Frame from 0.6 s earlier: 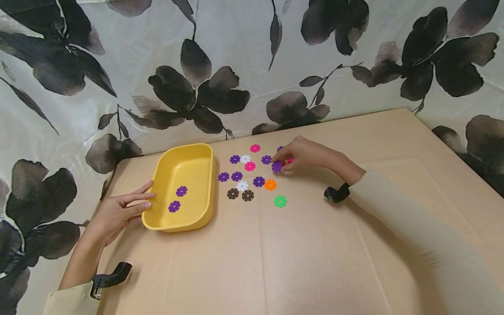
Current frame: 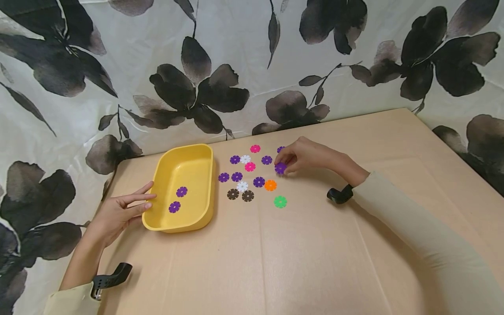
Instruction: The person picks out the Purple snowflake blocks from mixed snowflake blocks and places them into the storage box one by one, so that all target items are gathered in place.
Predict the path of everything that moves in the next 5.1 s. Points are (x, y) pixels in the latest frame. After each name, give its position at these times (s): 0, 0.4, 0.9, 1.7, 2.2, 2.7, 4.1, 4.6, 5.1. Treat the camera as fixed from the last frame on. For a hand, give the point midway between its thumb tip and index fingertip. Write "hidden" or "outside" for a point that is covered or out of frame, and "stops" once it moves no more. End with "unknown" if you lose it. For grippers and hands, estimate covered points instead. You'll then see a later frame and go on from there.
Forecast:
purple snowflake block: (280, 168) (281, 172) (276, 170) (264, 165) (257, 165) (244, 166) (215, 169) (211, 170) (206, 172)
right hand: (279, 171) (280, 174) (276, 172) (264, 167) (257, 167) (242, 167) (213, 170) (209, 172) (204, 174)

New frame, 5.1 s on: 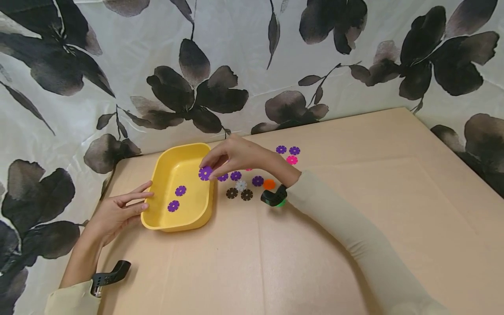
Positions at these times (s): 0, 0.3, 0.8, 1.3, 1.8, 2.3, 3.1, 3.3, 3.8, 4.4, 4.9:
purple snowflake block: (206, 173) (202, 175) (197, 175) (195, 175) (190, 177) (186, 180) (173, 178) (170, 178) (171, 185) (171, 188) (180, 194)
right hand: (204, 175) (199, 176) (195, 176) (192, 177) (187, 179) (183, 182) (171, 178) (168, 178) (167, 183) (167, 187) (173, 191)

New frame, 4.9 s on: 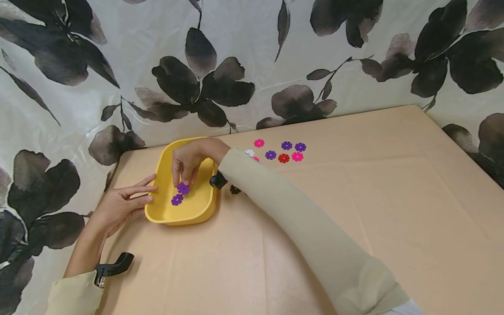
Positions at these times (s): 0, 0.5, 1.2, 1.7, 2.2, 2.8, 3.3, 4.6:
right hand: (177, 186) (182, 177) (223, 166) (257, 173) (261, 179) (260, 182) (261, 177) (259, 175)

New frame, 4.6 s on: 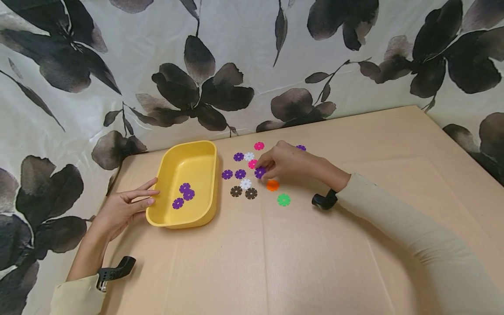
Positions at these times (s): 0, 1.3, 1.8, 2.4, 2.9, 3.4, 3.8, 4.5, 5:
purple snowflake block: (260, 172) (253, 173) (246, 172) (234, 172) (226, 174) (218, 175) (214, 176) (205, 175) (199, 179)
right hand: (258, 177) (251, 176) (243, 176) (231, 176) (222, 176) (215, 179) (212, 179) (202, 177) (196, 181)

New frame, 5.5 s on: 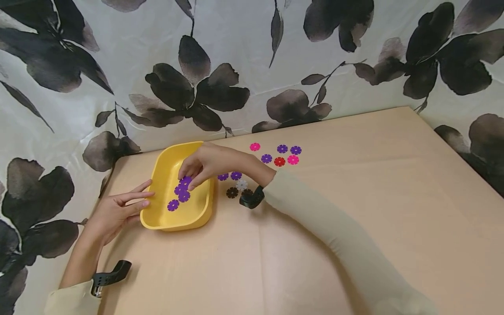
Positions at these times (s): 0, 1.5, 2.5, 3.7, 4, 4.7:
purple snowflake block: (186, 183) (176, 190) (175, 194) (192, 201) stops
right hand: (182, 185) (172, 191) (169, 195) (203, 171) (223, 169) (234, 177)

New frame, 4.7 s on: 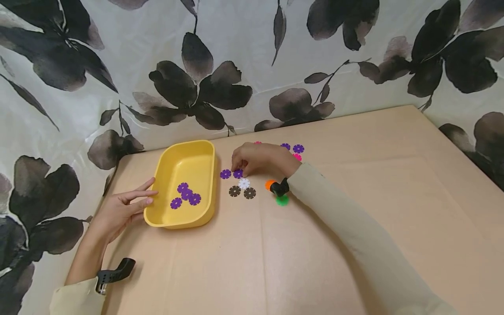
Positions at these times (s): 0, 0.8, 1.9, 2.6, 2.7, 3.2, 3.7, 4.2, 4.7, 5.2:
purple snowflake block: (239, 173) (243, 168) (245, 164) (238, 167) (237, 168) (234, 168) (232, 170) (226, 171) (217, 173) (210, 178)
right hand: (237, 176) (240, 168) (243, 166) (238, 169) (236, 169) (233, 172) (232, 172) (226, 173) (216, 176) (208, 180)

